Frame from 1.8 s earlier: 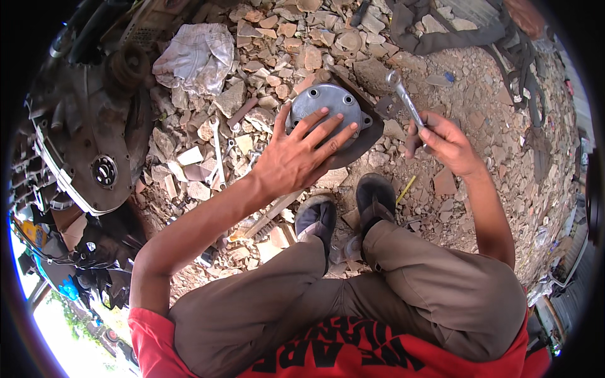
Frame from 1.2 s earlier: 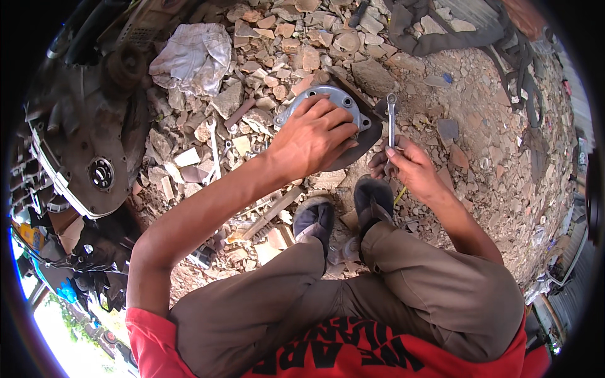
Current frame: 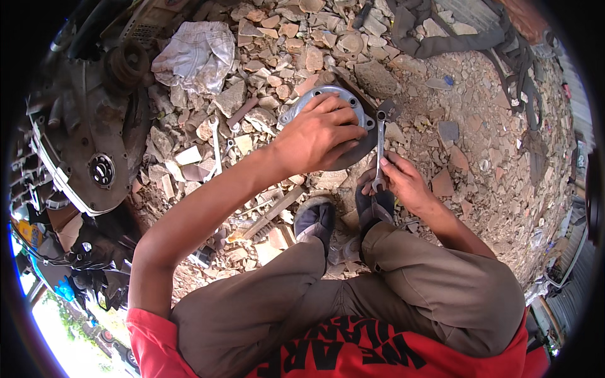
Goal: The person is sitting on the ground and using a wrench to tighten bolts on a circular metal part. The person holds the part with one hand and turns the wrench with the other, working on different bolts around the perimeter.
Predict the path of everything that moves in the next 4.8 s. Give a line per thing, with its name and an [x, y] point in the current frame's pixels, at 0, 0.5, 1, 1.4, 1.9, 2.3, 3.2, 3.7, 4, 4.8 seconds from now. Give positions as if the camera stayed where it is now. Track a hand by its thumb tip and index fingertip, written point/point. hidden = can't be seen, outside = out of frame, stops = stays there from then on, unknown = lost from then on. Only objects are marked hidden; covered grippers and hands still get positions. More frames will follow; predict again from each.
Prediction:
silver combination wrench: [380, 151] [379, 166] [348, 175] [345, 174] [349, 174] [390, 155] [348, 176] [409, 131] [407, 130] [349, 175]
left hand: [351, 145]/[362, 133] [352, 144]/[363, 127] [354, 136]/[357, 126] [356, 135]/[355, 124] [356, 134]/[353, 124] [357, 136]/[353, 125] [361, 139]/[358, 126] [360, 140]/[358, 127] [356, 130]/[361, 118] [356, 138]/[356, 127]
right hand: [384, 158]/[370, 162] [377, 179]/[365, 181] [343, 184]/[333, 190] [338, 184]/[327, 192] [342, 186]/[330, 192] [394, 160]/[388, 171] [345, 191]/[334, 183] [421, 133]/[413, 143] [416, 149]/[403, 153] [346, 186]/[336, 193]

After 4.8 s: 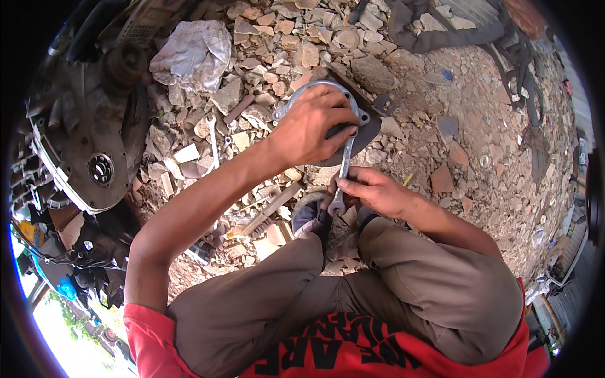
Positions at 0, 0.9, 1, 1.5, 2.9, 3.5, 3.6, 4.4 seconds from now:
silver combination wrench: [344, 170] [396, 135] [394, 138] [387, 144] [394, 135] [347, 179] [345, 178] [337, 171]
right hand: [341, 182]/[332, 189] [402, 143]/[391, 150] [401, 146]/[389, 153] [393, 151]/[380, 158] [405, 133]/[399, 146] [347, 201]/[341, 202] [346, 200]/[340, 201] [334, 189]/[323, 189]

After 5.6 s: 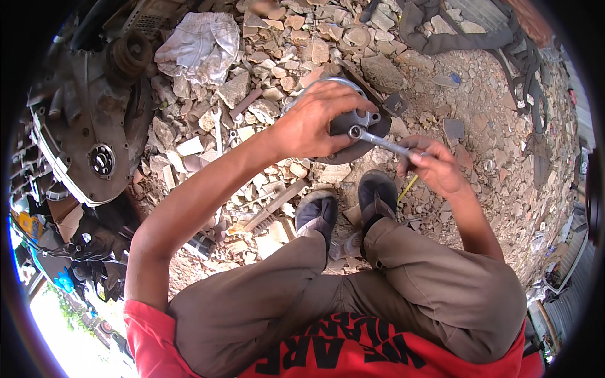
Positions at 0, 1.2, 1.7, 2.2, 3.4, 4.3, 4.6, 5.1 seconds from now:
silver combination wrench: [392, 147] [352, 169] [348, 168] [433, 104] [378, 163] [366, 163] [359, 171] [350, 171]
left hand: [353, 141]/[367, 119] [356, 131]/[363, 121] [363, 130]/[365, 120] [361, 142]/[363, 128] [366, 133]/[369, 117] [368, 134]/[373, 113] [364, 137]/[366, 123] [360, 137]/[358, 125]
right hand: [416, 153]/[399, 146] [348, 187]/[337, 193] [347, 177]/[336, 190] [432, 117]/[428, 126] [378, 172]/[371, 183] [359, 181]/[352, 193] [353, 187]/[347, 199] [342, 187]/[334, 201]

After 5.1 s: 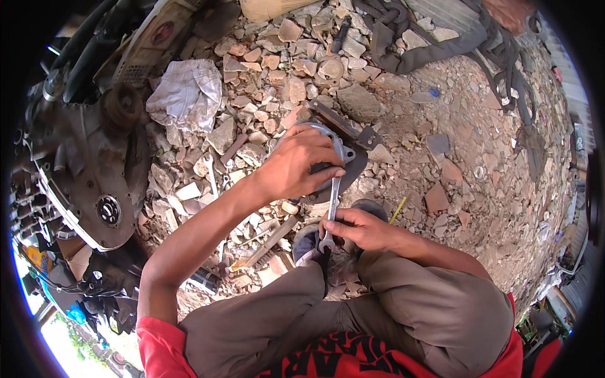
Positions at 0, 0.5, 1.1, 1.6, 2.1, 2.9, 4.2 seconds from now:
silver combination wrench: [333, 207] [336, 208] [343, 208] [343, 206] [373, 185] [344, 211] [341, 206]
right hand: [326, 224]/[321, 236] [330, 221]/[325, 238] [340, 213]/[337, 234] [339, 208]/[338, 231] [375, 187]/[382, 202] [346, 215]/[340, 225] [342, 215]/[333, 218]

